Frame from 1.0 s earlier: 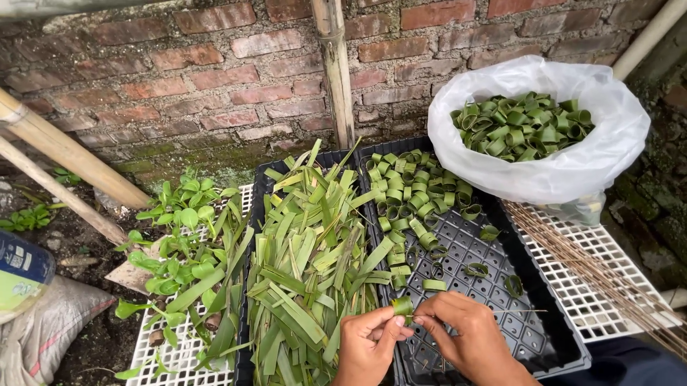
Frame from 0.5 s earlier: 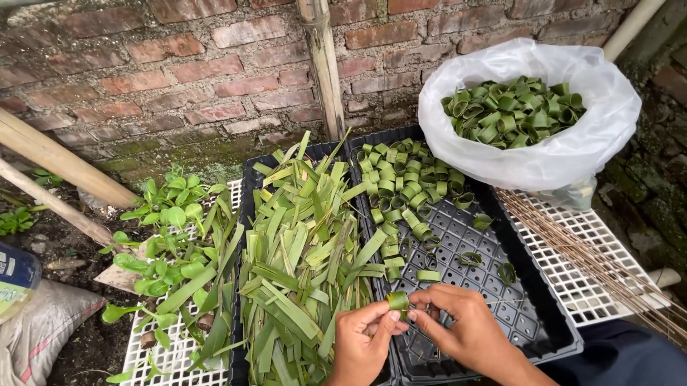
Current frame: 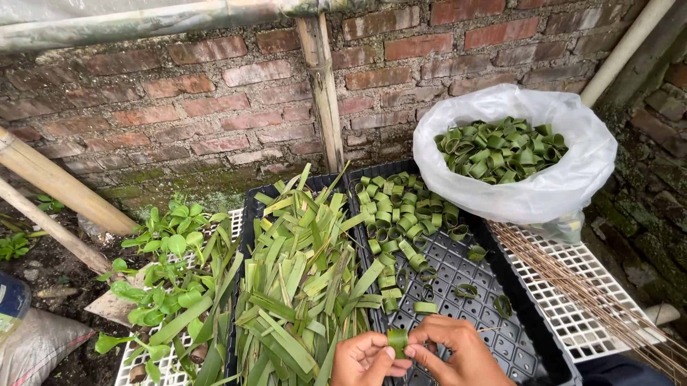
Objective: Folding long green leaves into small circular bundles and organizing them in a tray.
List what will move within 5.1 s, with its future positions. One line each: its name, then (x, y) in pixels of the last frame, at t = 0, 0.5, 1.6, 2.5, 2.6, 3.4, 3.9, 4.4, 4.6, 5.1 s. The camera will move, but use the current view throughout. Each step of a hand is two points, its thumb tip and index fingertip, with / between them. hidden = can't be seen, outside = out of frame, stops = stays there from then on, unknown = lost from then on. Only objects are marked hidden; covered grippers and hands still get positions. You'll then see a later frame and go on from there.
left hand: (396, 348)/(402, 347) (397, 351)/(405, 349) (394, 348)/(404, 341) (394, 349)/(404, 339) (397, 350)/(408, 343) (399, 353)/(410, 342) (396, 350)/(404, 332) (397, 349)/(407, 336) (397, 347)/(404, 334) (398, 353)/(405, 341)

